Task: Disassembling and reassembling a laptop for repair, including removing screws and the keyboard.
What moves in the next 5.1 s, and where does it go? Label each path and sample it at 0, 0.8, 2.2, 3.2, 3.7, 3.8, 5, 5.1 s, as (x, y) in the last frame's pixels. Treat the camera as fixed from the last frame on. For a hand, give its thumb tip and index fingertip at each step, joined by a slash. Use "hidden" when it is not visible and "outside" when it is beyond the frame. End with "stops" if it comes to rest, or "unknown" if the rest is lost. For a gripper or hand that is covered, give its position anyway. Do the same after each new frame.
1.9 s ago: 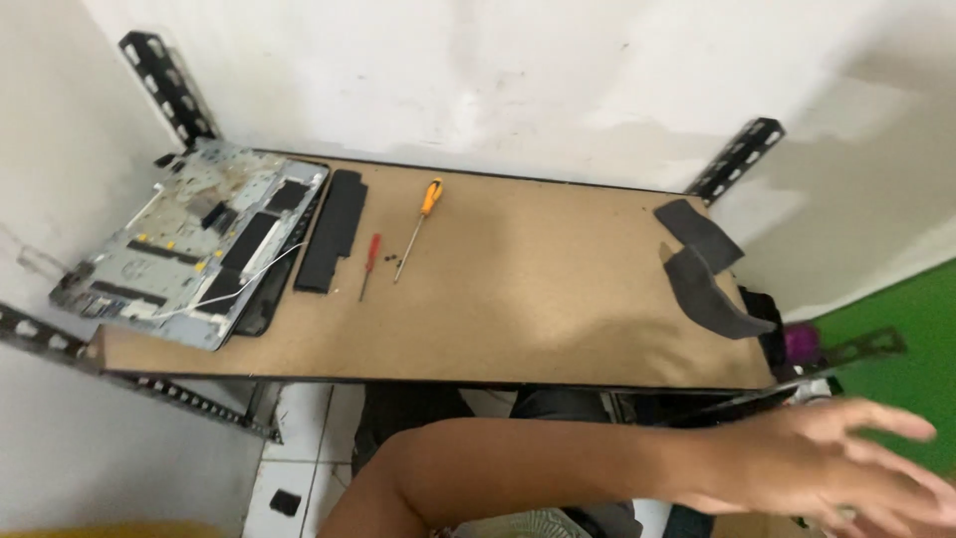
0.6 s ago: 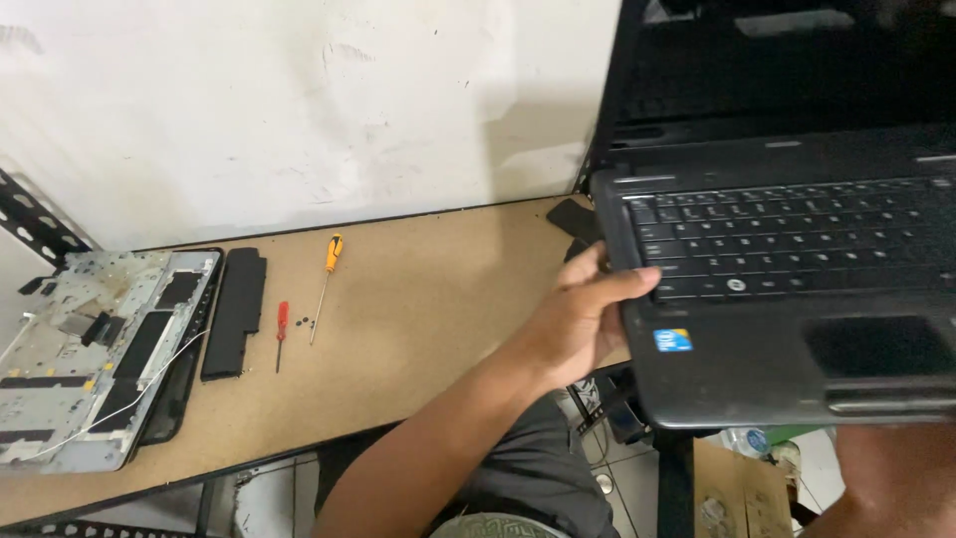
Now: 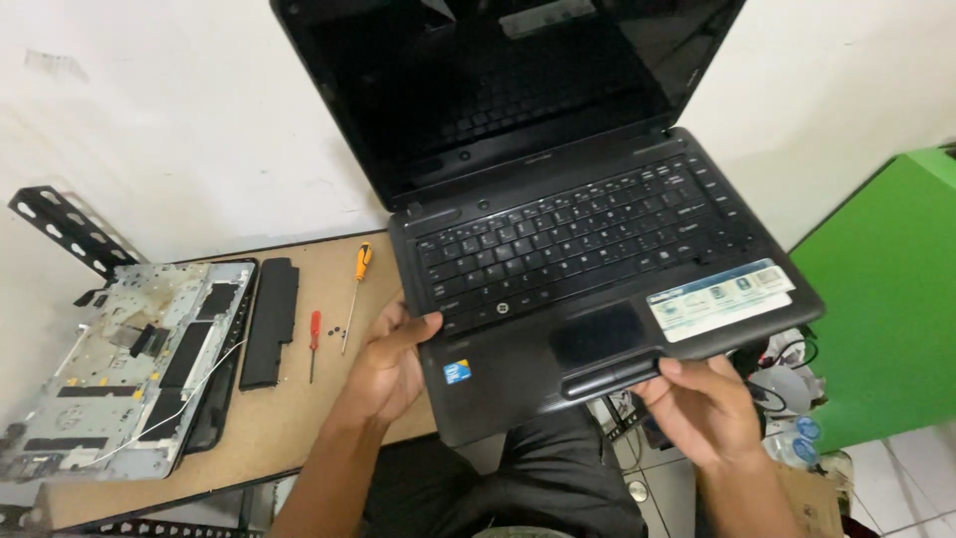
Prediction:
black Toshiba laptop: (560, 224) (492, 282) (497, 284) (516, 311) (515, 306) (517, 299) (488, 205) (476, 205)
laptop keyboard: (575, 247) (499, 309) (498, 311) hidden hidden hidden hidden hidden
left hand: (441, 318)/(447, 282) (397, 348)/(397, 325) (407, 208)/(382, 163) (478, 340)/(486, 309) (468, 370)/(489, 330) (464, 357)/(483, 316) (420, 206)/(407, 175) (390, 210)/(379, 181)
right hand: (661, 364)/(659, 310) (551, 398)/(587, 417) (541, 393)/(576, 413) (541, 393)/(577, 426) (541, 360)/(517, 361) (543, 349)/(524, 347) (596, 195)/(600, 177) (592, 203)/(583, 191)

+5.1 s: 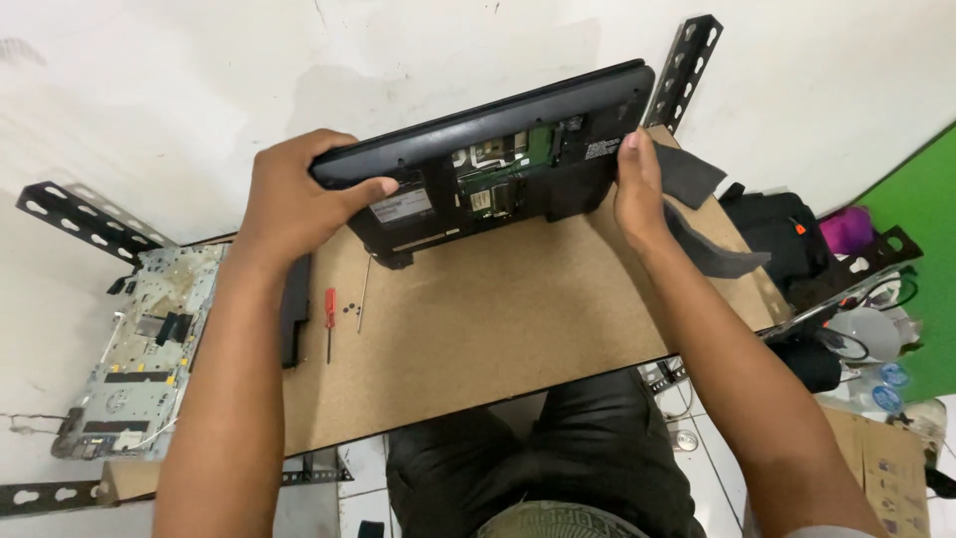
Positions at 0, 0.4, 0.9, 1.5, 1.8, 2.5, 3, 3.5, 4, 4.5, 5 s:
black Toshiba laptop: (490, 164) (481, 166) (501, 251) (512, 276) (521, 295) (523, 299) (515, 285) (516, 285) (513, 279) (512, 275) (507, 272)
left hand: (382, 188)/(367, 153) (374, 174)/(358, 164) (379, 185)/(383, 217) (418, 243)/(389, 241) (426, 268)/(386, 265) (430, 279)/(389, 273) (425, 264)/(378, 251) (419, 299)/(383, 273) (407, 290)/(382, 266) (400, 283)/(377, 254) (369, 323)/(379, 300)
right hand: (634, 145)/(624, 129) (630, 136)/(609, 136) (643, 191)/(640, 219) (607, 222)/(617, 188) (609, 241)/(620, 210) (608, 242)/(621, 218) (600, 229)/(617, 204) (613, 232)/(624, 203) (611, 226)/(621, 199) (612, 225)/(624, 198) (614, 229)/(616, 200)

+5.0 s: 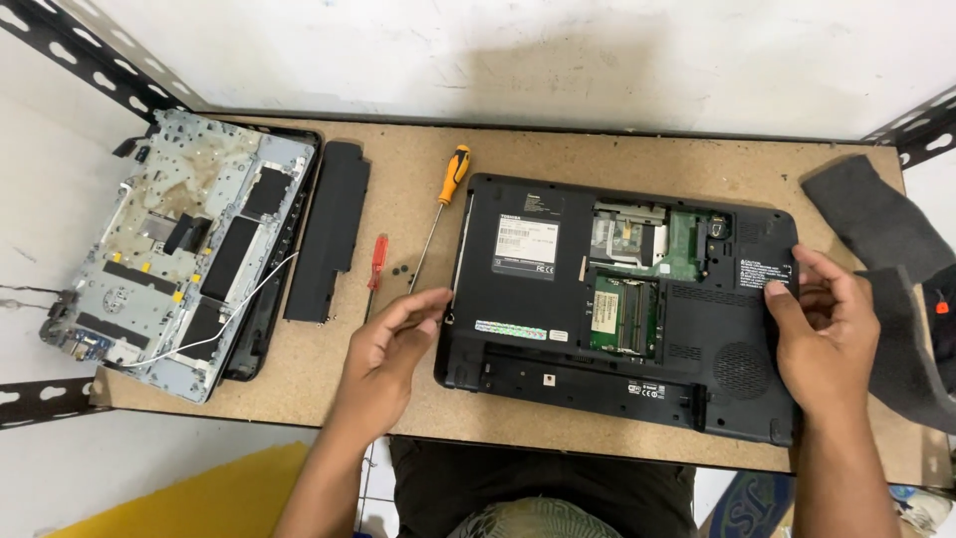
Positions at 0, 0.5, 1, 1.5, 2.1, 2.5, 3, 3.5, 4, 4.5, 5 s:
left hand: (433, 326)/(450, 293) (443, 339)/(454, 319) (467, 356)/(470, 341) (458, 356)/(459, 362) (465, 366)/(467, 370) (396, 303)/(407, 301) (389, 293)/(386, 267) (451, 366)/(455, 318) (487, 353)/(481, 305) (499, 362)/(497, 324) (502, 372)/(488, 317)
right hand: (776, 286)/(799, 250) (772, 285)/(795, 253) (772, 286)/(795, 258) (772, 286)/(793, 259) (774, 286)/(797, 261) (778, 285)/(798, 263) (779, 288)/(799, 266) (783, 286)/(801, 266) (777, 287)/(797, 267) (787, 286)/(803, 266) (778, 359)/(795, 318)

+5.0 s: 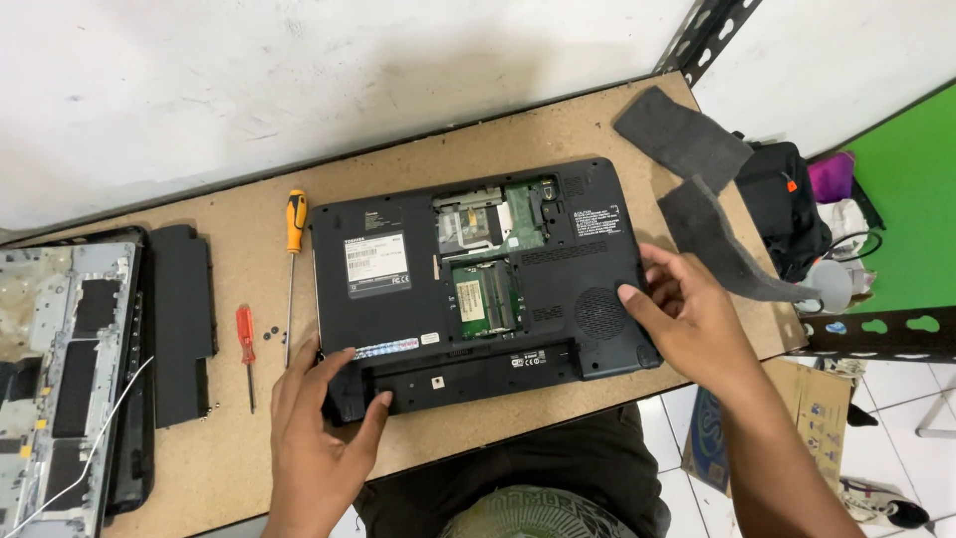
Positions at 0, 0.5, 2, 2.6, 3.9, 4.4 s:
black Toshiba laptop: (481, 287) (479, 287) (479, 294) (485, 289) (491, 228) (498, 237)
left hand: (384, 399)/(354, 352) (367, 390)/(356, 371) (389, 368)/(338, 314) (358, 348)/(331, 359) (310, 365)/(292, 344) (287, 380)/(222, 328)
right hand: (628, 292)/(635, 249) (567, 385)/(616, 276) (581, 295)/(616, 223) (624, 232)/(658, 186) (760, 180)/(732, 186) (794, 210)/(750, 210)

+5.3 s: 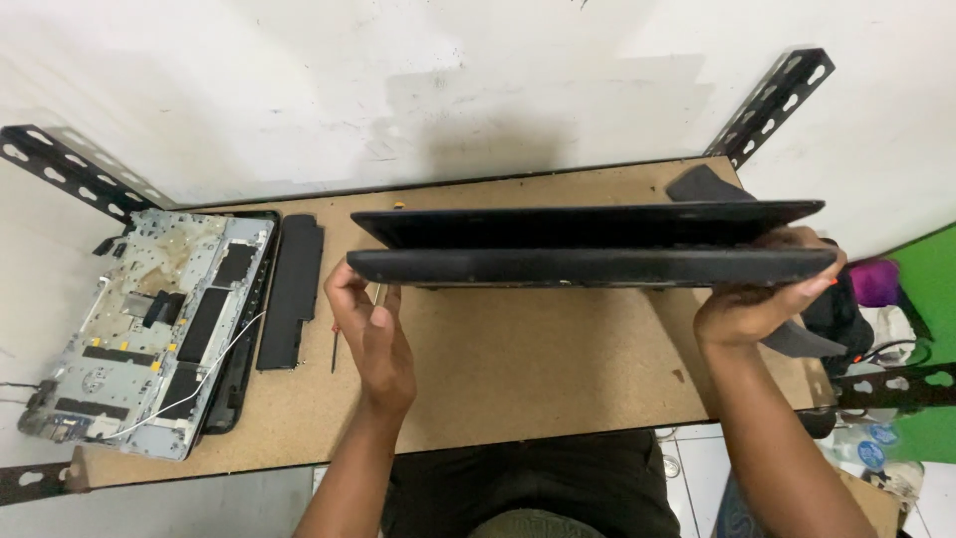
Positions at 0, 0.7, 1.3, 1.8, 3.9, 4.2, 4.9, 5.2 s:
black Toshiba laptop: (586, 251) (566, 334) (557, 328) (554, 327) (542, 247) stops
laptop keyboard: hidden hidden hidden hidden (551, 297) (551, 297) (550, 296) (567, 282)
left hand: (380, 312)/(366, 266) (403, 402)/(375, 335) (472, 429)/(391, 346) (478, 428)/(398, 349) (485, 418)/(398, 346) (484, 417)/(399, 347) (495, 375)/(441, 307) (491, 370)/(441, 302)
right hand: (820, 284)/(792, 256) (806, 410)/(784, 356) (734, 411)/(745, 357) (724, 407)/(731, 349) unknown

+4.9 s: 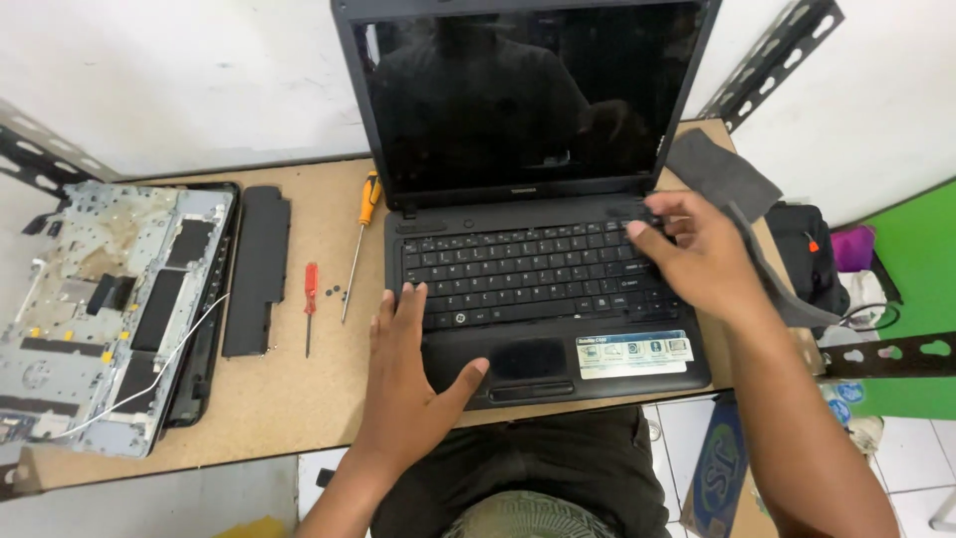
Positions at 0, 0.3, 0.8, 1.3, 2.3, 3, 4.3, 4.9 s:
laptop keyboard: (538, 273) (557, 260) (553, 226) (541, 209) (531, 219) (534, 232) (505, 231) (502, 252)
curved dark grey foam sheet: (780, 284) (780, 284) (780, 284) (780, 284) (780, 284) (780, 284) (714, 241) (732, 228)
left hand: (480, 360)/(420, 288) (476, 354)/(420, 283) (426, 300)/(399, 263) (396, 264)/(372, 254) (387, 221)/(360, 213) (391, 239)/(380, 208) (420, 239)/(419, 206) (418, 254)/(411, 204)
right hand: (636, 227)/(646, 206) (668, 207)/(683, 169) (668, 150)/(666, 117) (666, 150)/(651, 131) (653, 222)/(652, 227) (665, 225)/(659, 222) (730, 287)/(755, 238) (740, 276)/(756, 229)

